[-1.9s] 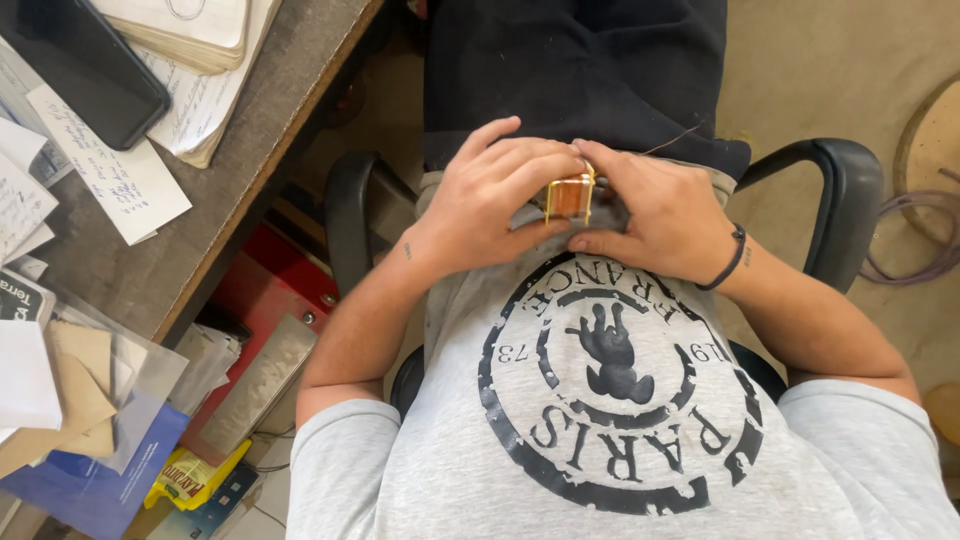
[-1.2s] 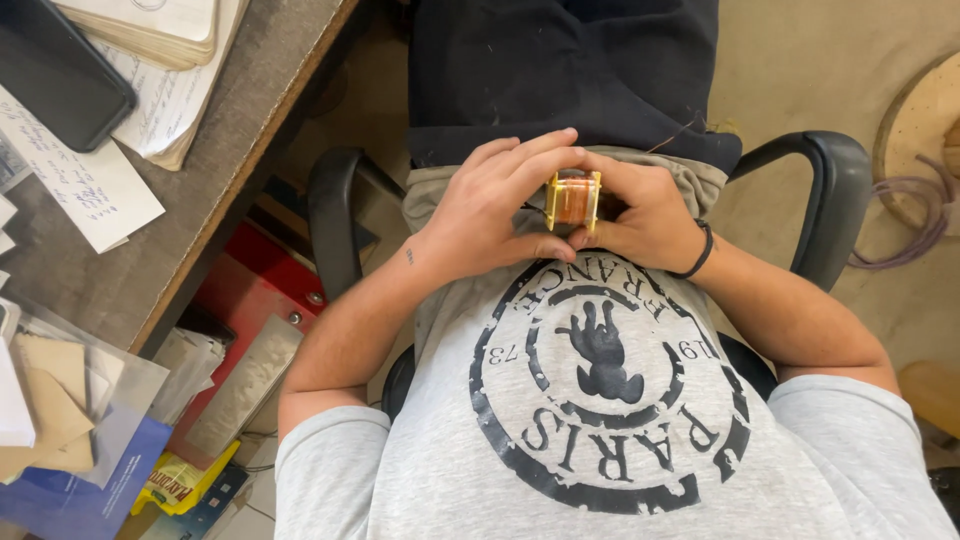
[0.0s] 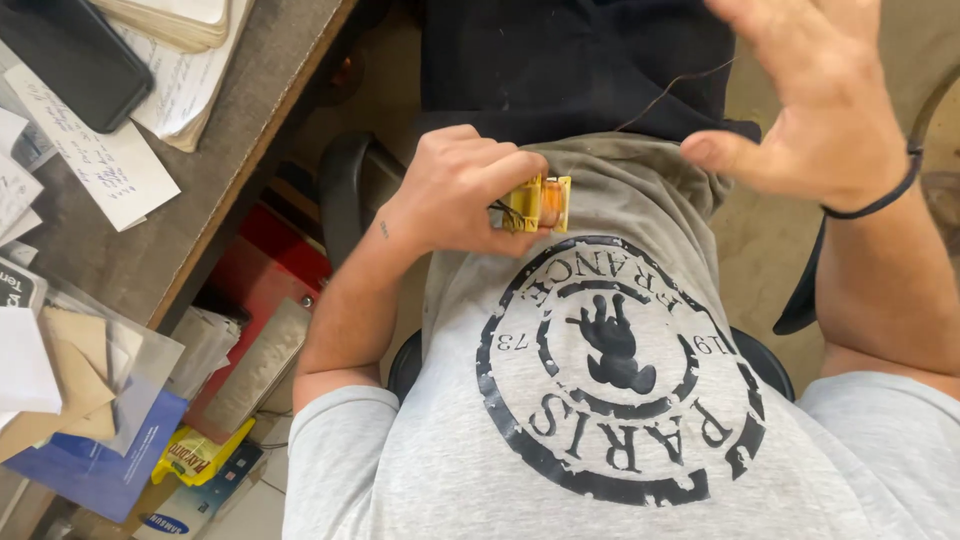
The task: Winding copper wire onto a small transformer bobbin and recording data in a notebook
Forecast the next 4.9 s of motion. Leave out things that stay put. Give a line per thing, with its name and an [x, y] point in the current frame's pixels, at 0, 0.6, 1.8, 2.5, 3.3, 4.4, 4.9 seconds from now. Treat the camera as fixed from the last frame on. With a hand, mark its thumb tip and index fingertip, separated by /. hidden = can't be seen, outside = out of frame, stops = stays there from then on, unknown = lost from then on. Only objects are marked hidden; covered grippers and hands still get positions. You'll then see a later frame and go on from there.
yellow transformer bobbin with copper winding: [540, 204] [522, 228] [531, 215] [523, 205] [513, 236] [519, 148] [545, 161]
thin copper wire strand: [663, 93] [616, 129] [623, 133] [623, 107] [681, 87] [636, 49] [632, 64]
left hand: [552, 226]/[537, 181] [521, 254]/[521, 209] [533, 236]/[529, 190] [518, 232]/[515, 185] [510, 257]/[513, 216] [519, 180]/[534, 112] [556, 204]/[555, 111]
right hand: [675, 156]/[691, 19] [651, 86]/[670, 97] [677, 172]/[677, 71] [673, 115]/[666, 42] [711, 36]/[712, 36] [587, 116]/[591, 113] [659, 114]/[654, 104]

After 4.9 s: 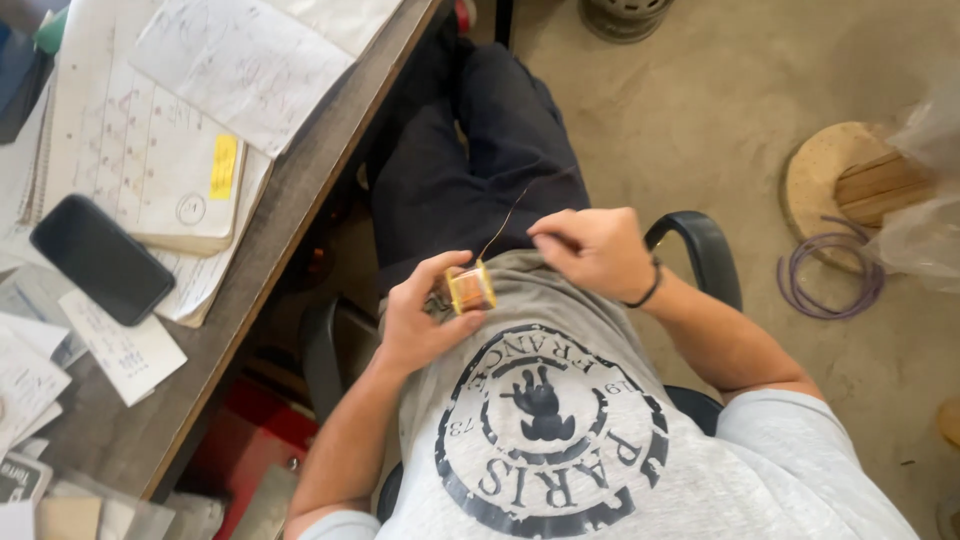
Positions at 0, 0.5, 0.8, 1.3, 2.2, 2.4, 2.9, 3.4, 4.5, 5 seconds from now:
yellow transformer bobbin with copper winding: [470, 288] [499, 309] [496, 315] [480, 288] [447, 286] [421, 335] [459, 322] [430, 293] [396, 268] [460, 302]
thin copper wire strand: [507, 218] [536, 199] [556, 213] [504, 280] [487, 299] [487, 294] [485, 284] [483, 274] [467, 268] [466, 246]
left hand: [486, 317]/[467, 254] [510, 329]/[494, 277] [491, 311]/[488, 297] [489, 309]/[465, 273] [460, 303]/[440, 276] [425, 342]/[431, 306] [470, 332]/[453, 301] [440, 310]/[427, 268] [357, 272]/[394, 253] [463, 304]/[473, 275]
right hand: [539, 242]/[533, 237] [514, 285]/[512, 274] [508, 302]/[506, 292] [497, 294]/[517, 291] [496, 320]/[512, 316] [529, 273]/[541, 279] [483, 313]/[464, 282] [504, 279]/[517, 277] [510, 265]/[536, 272] unknown

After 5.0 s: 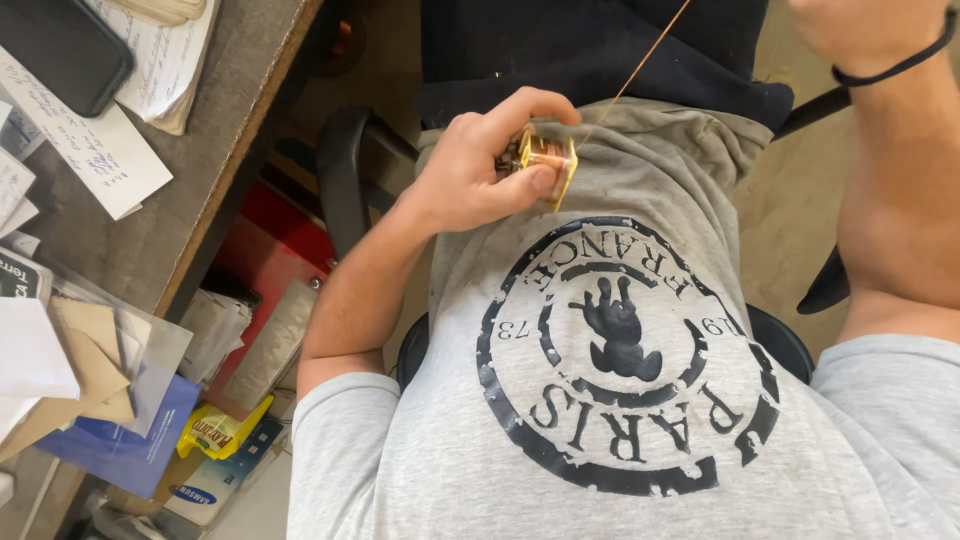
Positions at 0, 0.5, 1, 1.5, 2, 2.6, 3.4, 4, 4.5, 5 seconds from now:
yellow transformer bobbin with copper winding: [545, 168] [549, 124] [528, 91] [590, 188] [583, 172] [587, 176] [568, 142] [599, 172] [566, 138] [574, 172]
thin copper wire strand: [566, 75] [583, 29] [536, 14] [648, 131] [659, 73] [665, 63] [675, 47] [730, 77] [733, 94] [688, 85]
strip of clear tape: hidden hidden [553, 136] [613, 115] [621, 58] [574, 131] hidden hidden hidden hidden
left hand: [551, 175]/[571, 129] [539, 112]/[573, 82] [496, 75]/[542, 38] [578, 211]/[620, 115] [592, 204]/[600, 109] [601, 198]/[622, 137] [571, 156]/[575, 98] [610, 195]/[607, 133] [580, 175]/[573, 90] [549, 171]/[575, 141]

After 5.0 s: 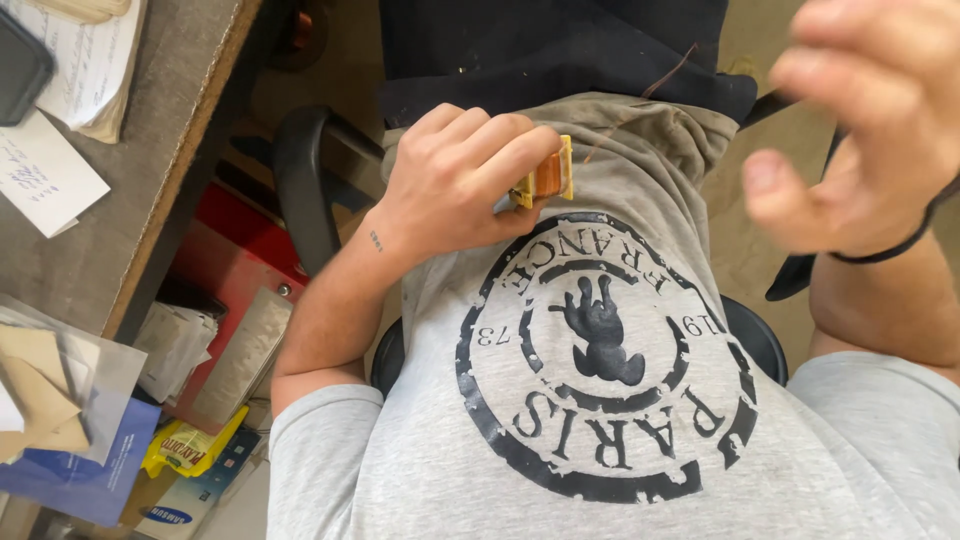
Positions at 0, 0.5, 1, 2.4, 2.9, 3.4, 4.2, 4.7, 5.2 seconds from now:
yellow transformer bobbin with copper winding: [546, 174] [521, 144] [550, 190] [535, 217] [504, 144] [530, 209] [522, 195] [504, 140] [530, 176]
thin copper wire strand: [657, 84] [577, 203] [641, 85] hidden [555, 222] [646, 90] [637, 43] [560, 204] [661, 87]
left hand: [521, 173]/[546, 143] [545, 180]/[528, 114] [532, 182]/[552, 163] [522, 228]/[539, 191] [522, 179]/[493, 118] [525, 218]/[531, 185] [519, 208]/[520, 168] [519, 158]/[492, 115] [532, 179]/[525, 153]
right hand: [756, 154]/[791, 67] [612, 223]/[623, 229] [645, 179]/[646, 70] unknown

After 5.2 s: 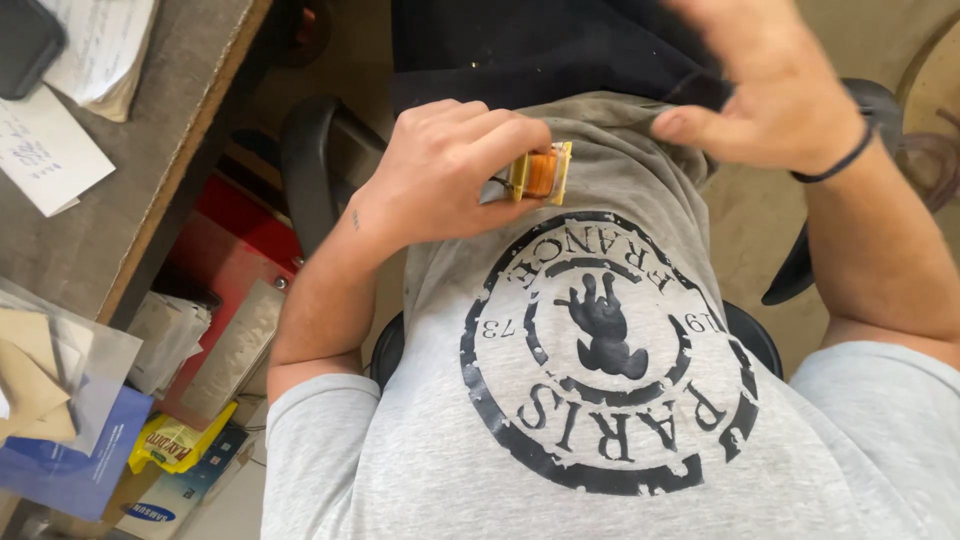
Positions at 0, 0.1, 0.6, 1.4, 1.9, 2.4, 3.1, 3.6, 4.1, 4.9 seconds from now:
yellow transformer bobbin with copper winding: [540, 174] [548, 181] [522, 211] [535, 198] [511, 107] [545, 191] [532, 182] [535, 147] [554, 187] [552, 201]
thin copper wire strand: [672, 90] [670, 83] [663, 54] [675, 66] [556, 189] [574, 143] [646, 54] [581, 205] [599, 152] [630, 61]
left hand: [542, 178]/[537, 151] [553, 187]/[544, 157] [526, 242]/[527, 186] [537, 208]/[541, 171] [534, 145]/[504, 78] [540, 216]/[570, 101] [535, 205]/[546, 105] [542, 173]/[543, 81] [562, 203]/[580, 128] [557, 216]/[577, 142]
right hand: [661, 124]/outside [609, 161]/[568, 117] outside/[697, 15] [560, 185]/[540, 146] [559, 224]/[586, 216] [614, 143]/[583, 36] [693, 8]/[723, 29] [600, 230]/[617, 216] [638, 118]/[610, 59] [688, 112]/outside

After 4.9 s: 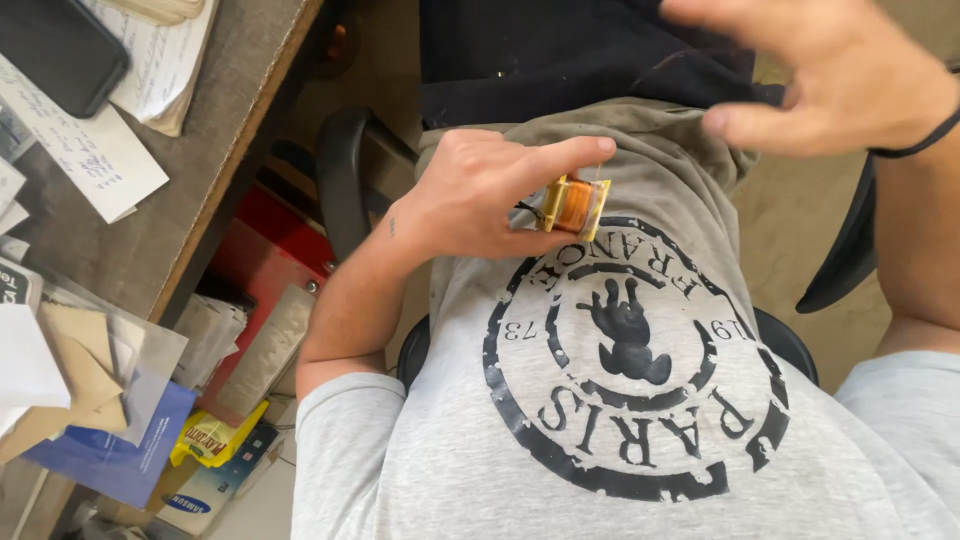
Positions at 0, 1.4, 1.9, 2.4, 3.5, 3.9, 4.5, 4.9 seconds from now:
yellow transformer bobbin with copper winding: [574, 207] [560, 206] [569, 191] [571, 199] [562, 184] [561, 209] [544, 163] [572, 146]
thin copper wire strand: [654, 69] hidden [607, 168] [595, 155] [602, 134] [605, 126] hidden hidden
left hand: [579, 222]/[600, 149] [569, 220]/[573, 126] [570, 215]/[584, 118] [571, 223]/[589, 132] [569, 206]/[581, 125] [568, 227]/[582, 154] [559, 193]/[544, 88] [574, 171]/[596, 99]
right hand: [714, 118]/[682, 3] [685, 87]/[704, 104] [617, 189]/[643, 181] [638, 158]/[594, 76] [624, 215]/[641, 202] [724, 52]/[730, 7] [656, 286]/[679, 274] outside

